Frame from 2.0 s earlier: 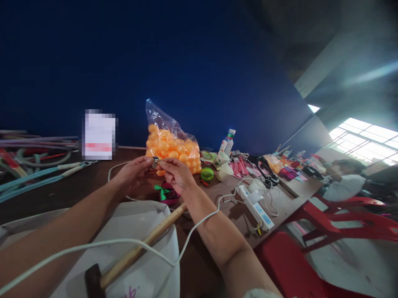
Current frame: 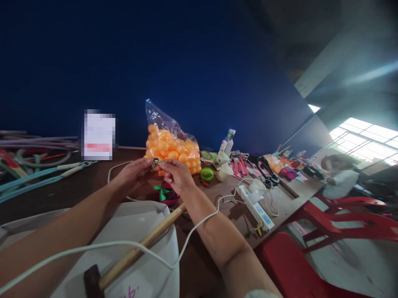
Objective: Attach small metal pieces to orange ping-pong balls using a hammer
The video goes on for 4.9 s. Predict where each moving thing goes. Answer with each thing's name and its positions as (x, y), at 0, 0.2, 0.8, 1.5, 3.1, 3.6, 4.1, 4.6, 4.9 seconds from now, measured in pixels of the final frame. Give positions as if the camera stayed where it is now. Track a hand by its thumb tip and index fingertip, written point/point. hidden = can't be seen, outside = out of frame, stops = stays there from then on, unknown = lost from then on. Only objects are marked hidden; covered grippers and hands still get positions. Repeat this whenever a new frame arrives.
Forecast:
wooden-handled hammer: (131, 255) (131, 255) (131, 255) (131, 255) (131, 255) (131, 255) (150, 235) (157, 181) (164, 160)
small shiny round metal piece: (155, 163) (155, 163) (155, 163) (155, 163) (157, 165) (158, 163) (143, 154) (140, 153) (144, 155)
left hand: (154, 161)/(157, 164) (154, 161)/(157, 164) (153, 161)/(157, 163) (154, 161)/(157, 164) (158, 164)/(154, 165) (158, 162)/(155, 164) (139, 152)/(140, 153) stops
right hand: (160, 164)/(161, 165) (160, 164)/(161, 165) (160, 163)/(161, 165) (160, 163)/(161, 165) (160, 164)/(165, 165) (160, 162)/(165, 163) (121, 288)/(126, 264) (153, 182)/(155, 189) (166, 165)/(162, 159)

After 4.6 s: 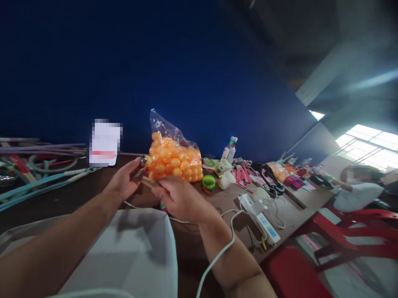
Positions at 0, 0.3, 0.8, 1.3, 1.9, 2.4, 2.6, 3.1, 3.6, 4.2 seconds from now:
wooden-handled hammer: (159, 190) (165, 168) (164, 170) (164, 168) (162, 171) (154, 208) (146, 249) (144, 272) stops
right hand: (154, 191)/(156, 198) (167, 173)/(163, 167) (167, 173)/(164, 165) (166, 173)/(163, 165) (166, 174)/(162, 167) (141, 216)/(133, 209) (123, 283)/(119, 274) (173, 195)/(176, 200) (172, 198)/(169, 199) (172, 199)/(170, 201)

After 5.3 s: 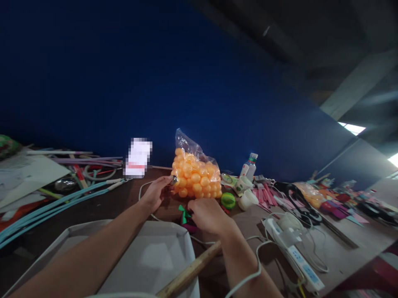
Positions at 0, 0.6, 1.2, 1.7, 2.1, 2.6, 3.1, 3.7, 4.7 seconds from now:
small shiny round metal piece: (174, 180) (174, 178) (179, 183) stops
left hand: (173, 178)/(173, 179) (172, 178)/(172, 179) (176, 182)/(178, 181) (180, 184)/(183, 181) (180, 184)/(183, 180) (180, 184)/(183, 182) stops
right hand: (194, 213)/(192, 214) (187, 195)/(184, 197) (185, 189)/(184, 188) (188, 185)/(189, 184) (188, 186)/(188, 185) (187, 186)/(188, 186) stops

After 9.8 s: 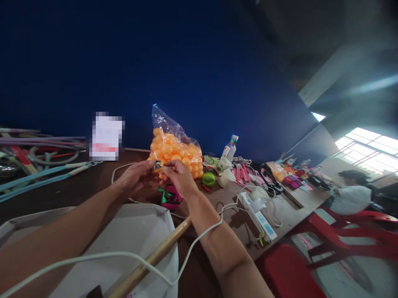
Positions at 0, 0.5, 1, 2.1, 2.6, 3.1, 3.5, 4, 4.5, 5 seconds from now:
wooden-handled hammer: (144, 267) (144, 267) (150, 248) (165, 164) (165, 164) (165, 164) (163, 165) (164, 165) (163, 165) (150, 213)
small shiny round metal piece: (157, 166) (150, 161) (150, 158) (150, 158) (150, 158) (149, 159) (150, 159) (150, 160) (148, 159) (146, 158)
left hand: (155, 164)/(158, 164) (147, 159)/(150, 159) (146, 158)/(147, 157) (147, 159)/(147, 158) (147, 158)/(148, 158) (146, 158)/(148, 158) (148, 160)/(149, 158) (147, 160)/(149, 157) (148, 159)/(148, 158) (143, 158)/(145, 156)
right hand: (161, 167)/(165, 166) (147, 261)/(143, 240) (145, 262)/(143, 261) (170, 170)/(166, 165) (170, 170)/(166, 166) (170, 169)/(166, 164) (168, 171)/(165, 166) (170, 170)/(166, 165) (169, 172)/(165, 167) (147, 220)/(137, 214)

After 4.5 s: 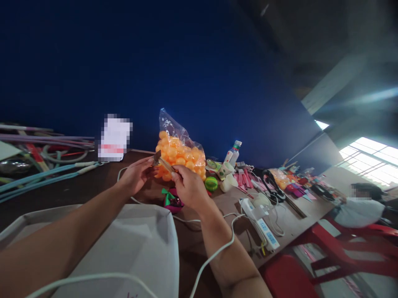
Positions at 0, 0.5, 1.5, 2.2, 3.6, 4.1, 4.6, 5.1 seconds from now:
wooden-handled hammer: (169, 167) (155, 215) hidden (160, 245) stops
right hand: (174, 174)/(170, 170) (153, 222)/(143, 215) unknown

